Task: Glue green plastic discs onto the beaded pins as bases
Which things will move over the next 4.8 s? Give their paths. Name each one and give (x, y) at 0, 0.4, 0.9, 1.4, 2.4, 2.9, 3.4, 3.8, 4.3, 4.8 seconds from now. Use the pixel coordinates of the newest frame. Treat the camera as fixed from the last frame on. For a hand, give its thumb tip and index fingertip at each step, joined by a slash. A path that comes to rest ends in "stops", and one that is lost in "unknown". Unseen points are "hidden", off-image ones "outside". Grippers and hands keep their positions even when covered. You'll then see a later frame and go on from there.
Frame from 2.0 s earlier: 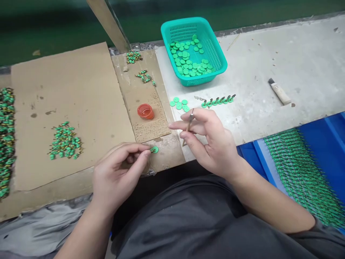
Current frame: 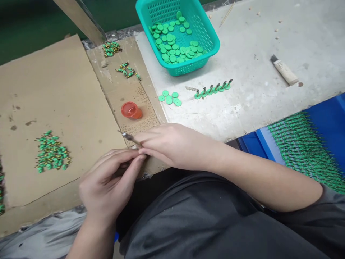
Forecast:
wooden glue stick with metal tip: (131, 139) (141, 140) (133, 140) (154, 143) (132, 146) (188, 129) (185, 134) (185, 132) (173, 138) (153, 140)
green and gold beaded pin: hidden hidden hidden hidden hidden (114, 175) hidden (131, 164) (143, 157) (145, 158)
green plastic disc: hidden hidden hidden hidden hidden (134, 171) (97, 231) (145, 157) (150, 151) (152, 153)
left hand: (140, 159)/(141, 156) (141, 159)/(143, 156) (142, 157)/(143, 155) (142, 158)/(144, 155) (140, 157)/(142, 157) (111, 168)/(114, 171) unknown
right hand: (141, 151)/(138, 160) (142, 151)/(138, 158) (141, 150)/(136, 154) (145, 154)/(143, 158) (141, 156)/(135, 158) (168, 144)/(168, 150) (166, 147)/(167, 151) (166, 145)/(167, 150) (155, 154)/(155, 158) (142, 156)/(143, 161)

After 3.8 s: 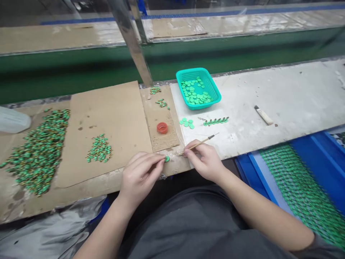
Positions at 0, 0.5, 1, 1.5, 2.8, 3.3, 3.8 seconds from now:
wooden glue stick with metal tip: (198, 144) (190, 147) (177, 147) (173, 145) (263, 153) (264, 149) (247, 119)
green and gold beaded pin: (164, 158) (168, 157) (168, 159) hidden (229, 121) stops
green plastic disc: (167, 159) (169, 157) (170, 158) hidden (228, 124) stops
left hand: (163, 159)/(165, 160) (166, 162)/(169, 156) (166, 160)/(169, 159) (166, 160)/(167, 159) (225, 125)/(219, 126) (214, 124)/(210, 125) (225, 124)/(222, 127)
right hand: (185, 150)/(184, 155) (178, 155)/(176, 159) (168, 156)/(167, 161) (166, 155)/(167, 161) (252, 153)/(247, 157) (253, 148)/(247, 151) (238, 122)/(234, 124)

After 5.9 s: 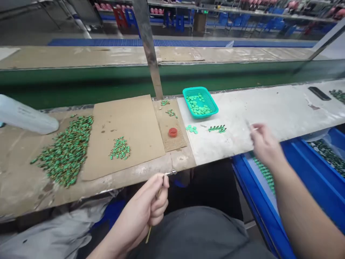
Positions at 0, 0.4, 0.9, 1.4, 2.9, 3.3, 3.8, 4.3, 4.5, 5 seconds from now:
wooden glue stick with metal tip: (154, 210) (143, 258) (139, 243) (146, 239) (148, 241) (149, 241) (150, 239) stops
small white-handled blade: (250, 127) (174, 202) (168, 186) (171, 186) (177, 193) (178, 190) (178, 189) (179, 189) (178, 192) (180, 189)
left hand: (163, 175)/(166, 187) (163, 204)/(159, 223) (157, 197)/(158, 217) (164, 195)/(165, 211) (170, 202)/(160, 218) (170, 202)/(160, 218) (169, 200)/(164, 220) (170, 200)/(164, 220) (168, 202)/(166, 219) (167, 201)/(169, 220)
right hand: (254, 128)/(252, 128) (172, 207)/(176, 207) (168, 192)/(175, 201) (172, 190)/(181, 203) (174, 197)/(187, 208) (176, 196)/(188, 207) (177, 195)/(188, 206) (177, 196)/(188, 207) stops

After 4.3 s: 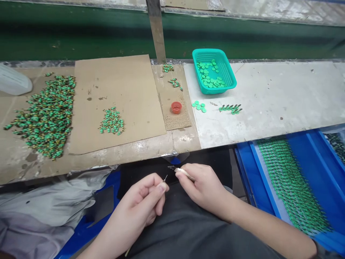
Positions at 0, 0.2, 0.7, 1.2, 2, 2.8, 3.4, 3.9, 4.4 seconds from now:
small white-handled blade: (181, 171) (179, 173) (181, 171) (181, 169) (183, 174) (180, 185) (186, 173) (182, 178) (184, 175)
left hand: (168, 181)/(161, 198) (166, 183)/(163, 198) (165, 181)/(166, 198) (166, 180)/(166, 199) (167, 184)/(166, 207) (165, 183)/(164, 203) (169, 182)/(166, 194) (173, 183)/(163, 197) (177, 183)/(163, 197)
right hand: (177, 176)/(188, 189) (176, 177)/(187, 189) (176, 177)/(186, 190) (179, 173)/(187, 186) (182, 178)/(187, 189) (177, 188)/(182, 196) (183, 175)/(192, 188) (180, 179)/(187, 191) (181, 179)/(186, 190)

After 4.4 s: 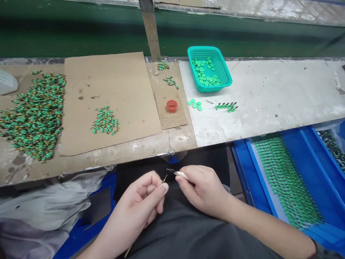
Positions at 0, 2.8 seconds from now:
wooden glue stick with metal tip: (146, 218) (197, 145)
small white-handled blade: (180, 174) (268, 93)
left hand: (172, 183)/(159, 197) (154, 155)/(155, 158)
right hand: (177, 178)/(182, 189) (186, 130)/(182, 131)

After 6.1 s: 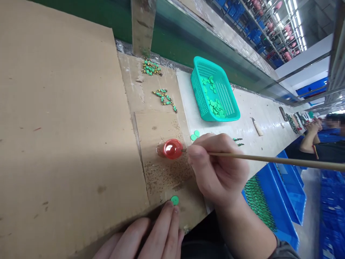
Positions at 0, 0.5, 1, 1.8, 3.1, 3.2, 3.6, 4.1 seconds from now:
wooden glue stick with metal tip: (267, 159) (250, 246) (244, 238) (252, 231) (230, 144) (231, 145) (226, 144) (259, 158)
right hand: (188, 149)/(194, 165) (201, 221)/(195, 224) (192, 221)/(192, 222) (195, 216)/(190, 214) (182, 148)/(184, 157) (182, 147)/(184, 157) (183, 147)/(185, 159) (191, 156)/(191, 165)

